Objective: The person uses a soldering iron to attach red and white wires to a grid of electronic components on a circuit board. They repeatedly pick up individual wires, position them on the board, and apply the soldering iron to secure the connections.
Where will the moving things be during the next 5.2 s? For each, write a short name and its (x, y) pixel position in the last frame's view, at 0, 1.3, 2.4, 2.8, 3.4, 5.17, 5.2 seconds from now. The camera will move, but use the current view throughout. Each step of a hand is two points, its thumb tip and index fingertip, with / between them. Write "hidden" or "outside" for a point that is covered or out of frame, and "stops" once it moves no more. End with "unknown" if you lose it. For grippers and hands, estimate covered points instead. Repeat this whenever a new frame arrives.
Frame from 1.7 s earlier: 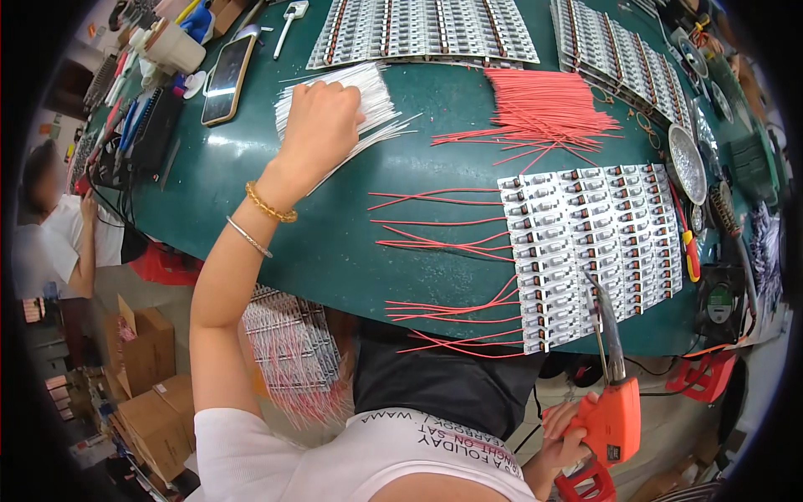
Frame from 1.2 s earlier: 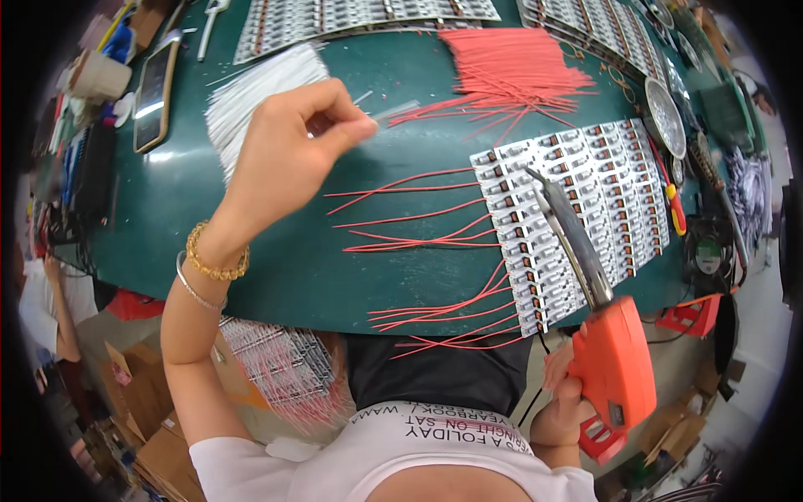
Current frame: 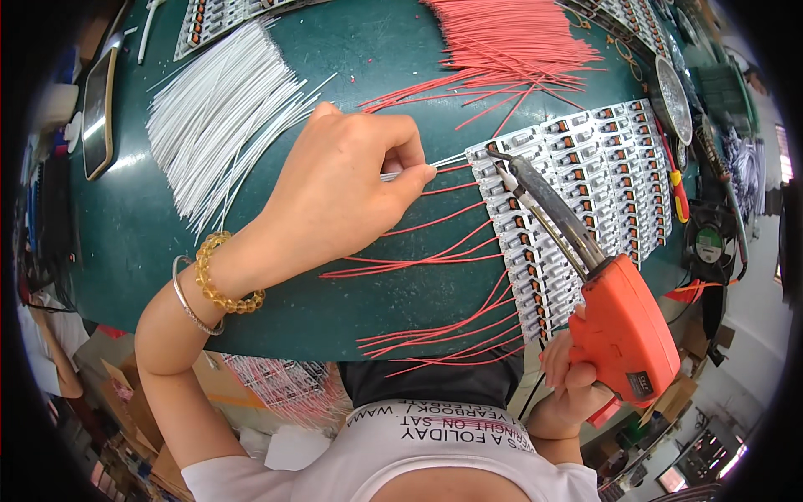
orange soldering gun: (615, 291) (615, 305) (610, 320) (622, 317) (615, 326) (583, 325) (583, 326)
small bunch of white wires: (395, 176) (399, 182) (382, 191) (365, 188) (378, 184) stops
left hand: (424, 176)/(400, 174) (418, 194)/(417, 182) (458, 194)/(450, 195) (462, 196)/(455, 180) (255, 125)/(254, 115) (440, 214)/(423, 219) (441, 214)/(423, 219)
right hand: (581, 379)/(580, 295) (582, 386)/(577, 305) (573, 398)/(568, 338) (588, 394)/(591, 318) (580, 387)/(587, 324) (545, 394)/(553, 353) (543, 391)/(549, 361)

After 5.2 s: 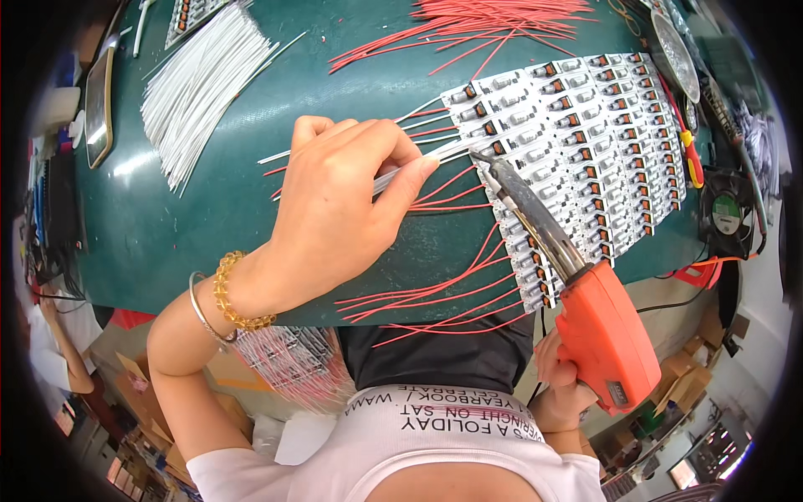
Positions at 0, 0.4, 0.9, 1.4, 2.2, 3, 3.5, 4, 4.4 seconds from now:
orange soldering gun: (592, 296) (611, 307) (630, 322) (604, 324) (622, 335) (597, 346) (601, 350) (615, 352) (596, 360)
bunch of white wires: (395, 177) (395, 177) (397, 202) (395, 221) (402, 223) (400, 223) (401, 223) (403, 227) (416, 233)
left hand: (424, 167)/(405, 173) (427, 169)/(406, 173) (420, 194)/(403, 202) (424, 207)/(405, 219) (434, 211)/(419, 221) (432, 210)/(416, 220) (436, 210)/(418, 221) (442, 224)/(442, 220) (447, 225)/(444, 226)
right hand: (547, 369)/(556, 336) (570, 388)/(569, 299) (593, 385)/(586, 309) (553, 374)/(548, 376) (578, 407)/(571, 317) (535, 395)/(552, 396) (529, 390)/(548, 393) (571, 409)/(573, 338) (538, 403)/(547, 399)

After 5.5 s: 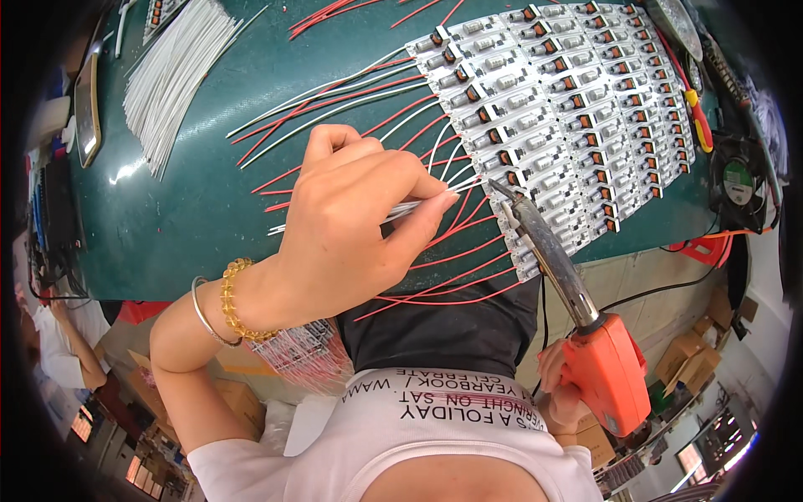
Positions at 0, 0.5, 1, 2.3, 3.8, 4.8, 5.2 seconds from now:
orange soldering gun: (600, 345) (593, 345) (602, 346) (606, 350) (595, 365) (590, 369) (598, 373)
bunch of white wires: (395, 210) (391, 205) (392, 204) (390, 219) (397, 263) (413, 270) (415, 270)
left hand: (434, 200)/(428, 200) (426, 194)/(423, 195) (429, 193)/(425, 194) (434, 205)/(431, 208) (439, 244)/(428, 252) (469, 250)/(469, 257) (467, 247)/(466, 257)
right hand: (542, 382)/(551, 384) (534, 379)/(549, 383) (545, 387)/(555, 394) (549, 379)/(541, 384) (541, 404)/(547, 401) (540, 403)/(545, 391) (534, 405)/(548, 405)

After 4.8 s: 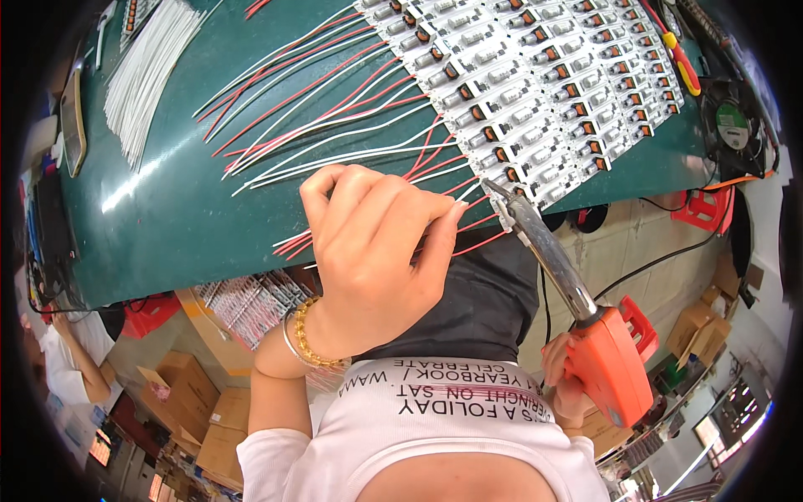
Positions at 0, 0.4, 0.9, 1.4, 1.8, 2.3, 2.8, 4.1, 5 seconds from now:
orange soldering gun: (600, 339) (609, 342) (605, 348) (612, 348) (635, 330) (621, 258) (615, 222) (641, 276) (608, 345)
bunch of white wires: (389, 235) (391, 235) (408, 241) (407, 240) (402, 239) (402, 239) (402, 239) (402, 239) hidden
thick bunch of white wires: hidden hidden hidden hidden hidden hidden hidden (247, 85) (406, 242)
left hand: (447, 206)/(445, 211) (444, 204)/(442, 211) (457, 219)/(459, 221) (458, 218)/(456, 220) (248, 105)/(231, 96) (189, 70)/(184, 63) (197, 55)/(196, 46) (267, 76)/(256, 81) (457, 221)/(453, 230)
right hand: (549, 379)/(553, 366) (543, 382)/(558, 382) (545, 380)/(553, 383) (545, 379)/(553, 376) (594, 386)/(597, 298) (601, 305)/(597, 260) (586, 253)/(577, 212) (607, 334)/(603, 267) (562, 383)/(560, 365)

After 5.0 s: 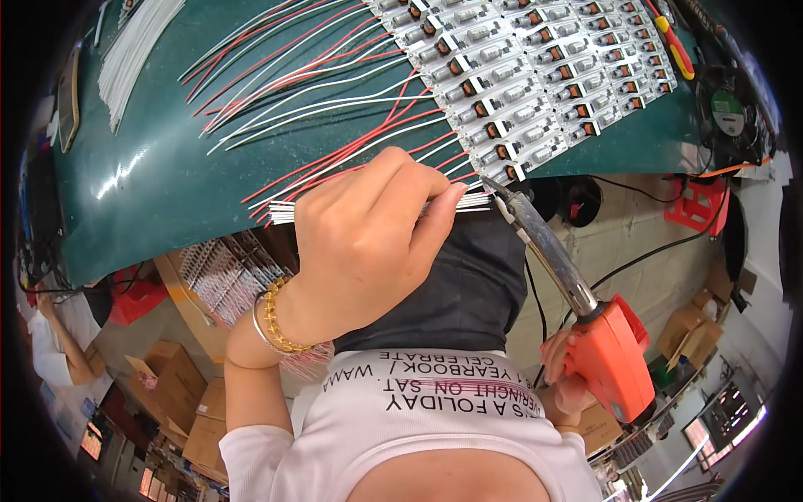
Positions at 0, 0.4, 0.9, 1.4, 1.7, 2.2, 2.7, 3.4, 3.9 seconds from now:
orange soldering gun: (600, 333) (618, 336) (648, 320) (655, 297) (660, 291) (625, 317) (637, 317) (632, 306) (637, 307)
thick bunch of white wires: (379, 207) (377, 209) (410, 208) (328, 207) (344, 160) (462, 178) (462, 178) (459, 139) (457, 143)
left hand: (434, 187)/(429, 194) (430, 188)/(424, 195) (449, 195)/(454, 187) (339, 200)/(347, 183) (344, 145)/(340, 134) (512, 144)/(519, 147) (516, 148)/(521, 151) (521, 137)/(517, 136) (515, 139)/(515, 140)
right hand: (551, 372)/(548, 354) (564, 386)/(570, 333) (611, 387)/(603, 294) (625, 362)/(615, 277) (630, 356)/(619, 272) (582, 359)/(575, 338) (587, 380)/(600, 297) (590, 354)/(580, 333) (595, 343)/(573, 344)

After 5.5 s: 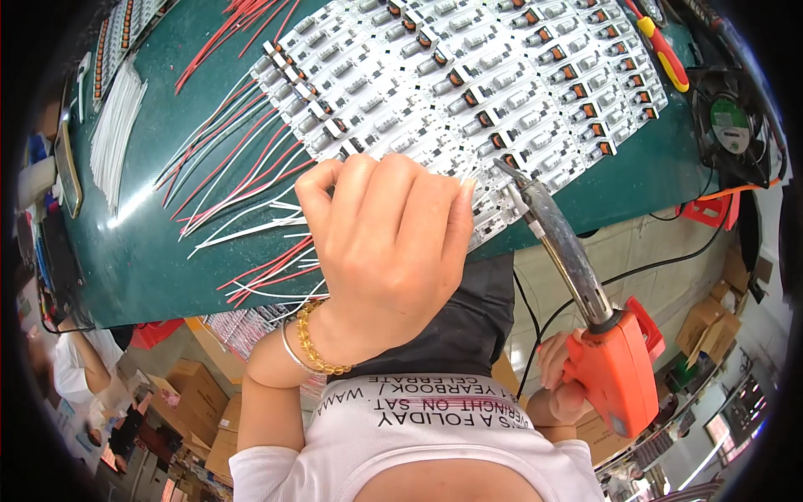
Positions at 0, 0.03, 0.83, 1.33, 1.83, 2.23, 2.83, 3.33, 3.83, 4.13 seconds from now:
orange soldering gun: (610, 344) (610, 343) (614, 331) (616, 337) (626, 317) (606, 314) (620, 315) (606, 294) (616, 301) (618, 273)
thick bunch of white wires: (381, 211) (379, 210) (371, 201) (378, 198) (335, 188) (353, 197) (350, 198) (342, 186) (343, 182) (330, 162)
left hand: (445, 185)/(444, 196) (444, 186)/(444, 196) (437, 174)/(434, 175) (434, 177)/(431, 175) (415, 143)/(413, 141) (427, 147)/(419, 157) (421, 145)/(414, 151) (410, 132)/(401, 140) (415, 134)/(402, 139) (402, 111)/(393, 115)
right hand: (558, 407)/(568, 330) (555, 404)/(567, 335) (557, 374)/(549, 371) (555, 365)/(550, 363) (575, 404)/(578, 297) (559, 358)/(552, 359) (558, 401)/(574, 304) (548, 346)/(553, 324) (550, 365)/(556, 328) (572, 372)/(574, 266)

